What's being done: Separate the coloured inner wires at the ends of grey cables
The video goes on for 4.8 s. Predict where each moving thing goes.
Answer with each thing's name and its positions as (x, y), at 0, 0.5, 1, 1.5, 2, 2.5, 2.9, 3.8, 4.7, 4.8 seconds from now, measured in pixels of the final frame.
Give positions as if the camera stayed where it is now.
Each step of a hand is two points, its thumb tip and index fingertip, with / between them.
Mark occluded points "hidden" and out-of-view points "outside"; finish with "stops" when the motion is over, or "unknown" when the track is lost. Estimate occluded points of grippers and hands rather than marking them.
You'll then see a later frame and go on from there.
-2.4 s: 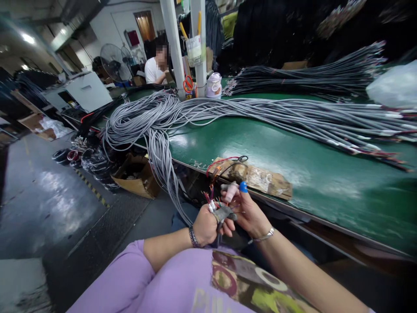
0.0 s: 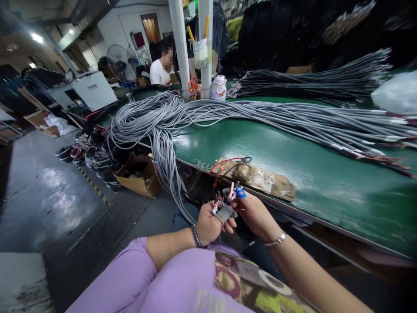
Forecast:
bunch of grey cables with coloured wire ends: (217, 206) (221, 205) (211, 205) (219, 211) (222, 215) (206, 206) (205, 206) (229, 230) (209, 215) (208, 214)
left hand: (232, 207)/(233, 219) (237, 207)/(234, 219) (227, 206)/(223, 211) (226, 209)/(224, 206) (226, 213)/(224, 213) (222, 205)/(216, 208) (219, 202)/(216, 210) (244, 243)/(243, 234) (222, 216)/(218, 223) (221, 213)/(216, 221)
right hand: (238, 189)/(230, 199) (240, 183)/(228, 192) (244, 185)/(232, 192) (242, 184)/(230, 190) (241, 183)/(231, 188) (244, 192)/(234, 198) (227, 212)/(225, 210) (235, 226)/(234, 222) (224, 213)/(230, 223) (225, 213)/(230, 222)

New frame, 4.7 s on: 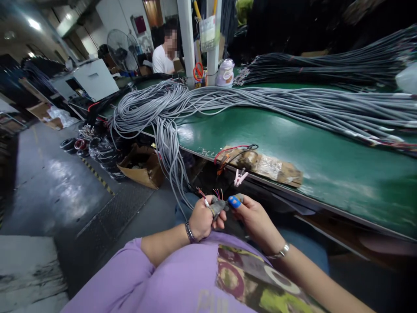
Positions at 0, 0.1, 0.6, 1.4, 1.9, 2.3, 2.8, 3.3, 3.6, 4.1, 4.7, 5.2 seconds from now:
bunch of grey cables with coloured wire ends: (214, 201) (213, 200) (213, 199) (213, 196) (212, 195) (214, 192) (220, 187) (222, 188) (221, 198) (223, 190) stops
left hand: (227, 201)/(222, 208) (226, 199)/(221, 207) (230, 202)/(224, 213) (225, 195)/(220, 207) (223, 192)/(219, 203) (226, 192)/(221, 199) (232, 191)/(229, 195) (235, 192)/(233, 196) (238, 200)/(230, 206) (238, 190)/(232, 199) stops
right hand: (229, 198)/(234, 208) (230, 199)/(234, 208) (223, 195)/(222, 197) (227, 195)/(230, 200) (228, 198)/(232, 203) (248, 177)/(238, 185) (244, 169)/(237, 178) (249, 168)/(237, 178) (246, 173)/(238, 180) (247, 168)/(232, 179) (247, 166)/(236, 175) (247, 166)/(236, 175)

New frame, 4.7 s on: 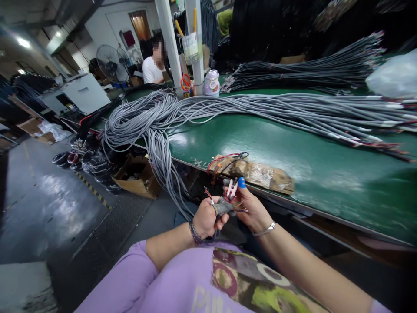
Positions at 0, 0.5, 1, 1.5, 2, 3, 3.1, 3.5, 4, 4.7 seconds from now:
bunch of grey cables with coloured wire ends: (217, 203) (216, 204) (214, 210) (216, 206) (214, 210) (219, 218) (218, 217) (213, 212) (213, 213) (209, 207)
left hand: (232, 204)/(227, 211) (231, 204)/(226, 211) (229, 208)/(224, 216) (230, 204)/(226, 212) (227, 210)/(223, 217) (238, 223)/(231, 226) (236, 221)/(230, 225) (227, 212)/(225, 221) (229, 214)/(225, 224) (222, 207)/(219, 214)
right hand: (238, 176)/(228, 185) (238, 176)/(229, 185) (238, 181)/(230, 187) (237, 178)/(228, 185) (239, 190)/(227, 200) (227, 214)/(232, 217) (226, 213)/(231, 216) (227, 209)/(227, 211) (223, 208)/(225, 213) (240, 196)/(240, 202)

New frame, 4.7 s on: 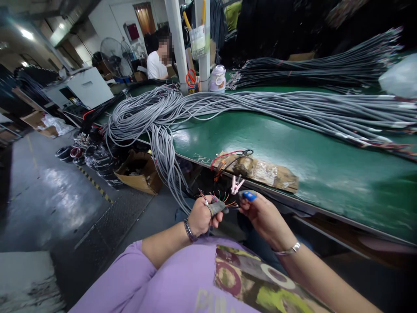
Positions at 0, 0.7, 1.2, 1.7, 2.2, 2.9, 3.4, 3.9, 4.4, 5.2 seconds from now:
bunch of grey cables with coloured wire ends: (212, 203) (220, 197) (217, 205) (218, 199) (217, 205) (219, 200) (217, 208) (216, 204) (212, 203) (215, 197)
left hand: (226, 203)/(222, 210) (235, 200)/(232, 205) (234, 205)/(228, 212) (232, 197)/(229, 206) (233, 205)/(228, 212) (233, 199)/(229, 206) (232, 211)/(228, 215) (228, 205)/(225, 213) (223, 202)/(221, 208) (230, 196)/(227, 204)
right hand: (244, 193)/(244, 198) (242, 175)/(233, 184) (241, 178)/(233, 186) (242, 176)/(231, 183) (245, 176)/(231, 185) (241, 175)/(232, 183) (233, 201)/(232, 206) (237, 203)/(233, 207) (226, 201)/(229, 206) (242, 180)/(234, 191)

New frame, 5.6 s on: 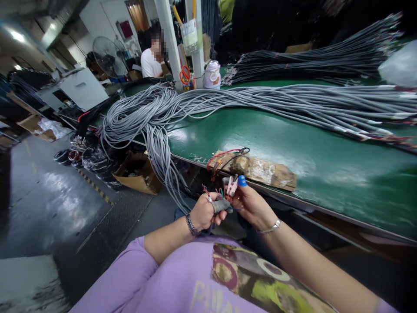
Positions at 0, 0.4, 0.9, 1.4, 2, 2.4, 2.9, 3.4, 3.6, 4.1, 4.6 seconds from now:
left hand: (230, 201)/(227, 207) (228, 206)/(226, 211) (229, 199)/(226, 208) (224, 202)/(222, 208) (225, 199)/(222, 205) (224, 202)/(221, 209) (223, 197)/(221, 203) (226, 199)/(224, 203) (226, 203)/(224, 208) (229, 208)/(223, 215) (222, 194)/(220, 201)
right hand: (239, 176)/(227, 184) (236, 179)/(230, 186) (238, 176)/(228, 186) (241, 176)/(229, 185) (235, 177)/(229, 182) (240, 179)/(229, 189) (241, 177)/(229, 187) (242, 178)/(228, 187) (234, 192)/(229, 200) (235, 201)/(231, 204) (237, 179)/(233, 190)

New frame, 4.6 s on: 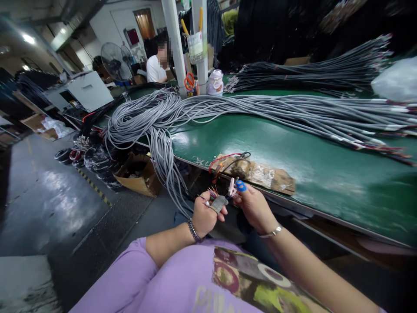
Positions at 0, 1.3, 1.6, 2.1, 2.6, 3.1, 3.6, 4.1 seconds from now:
bunch of grey cables with coloured wire ends: (213, 199) (216, 207) (216, 209) (213, 208) (210, 205) (213, 201) (216, 201) (215, 208)
left hand: (225, 195)/(222, 202) (231, 210)/(226, 215) (232, 211)/(227, 216) (229, 211)/(224, 215) (222, 204)/(221, 212) (227, 200)/(227, 208) (230, 199)/(228, 208) (230, 209)/(226, 215)
right hand: (239, 181)/(235, 192) (233, 207)/(228, 206) (230, 206)/(230, 210) (226, 205)/(227, 209) (226, 203)/(231, 211) (240, 182)/(231, 192) (240, 177)/(230, 184) (233, 205)/(231, 209)

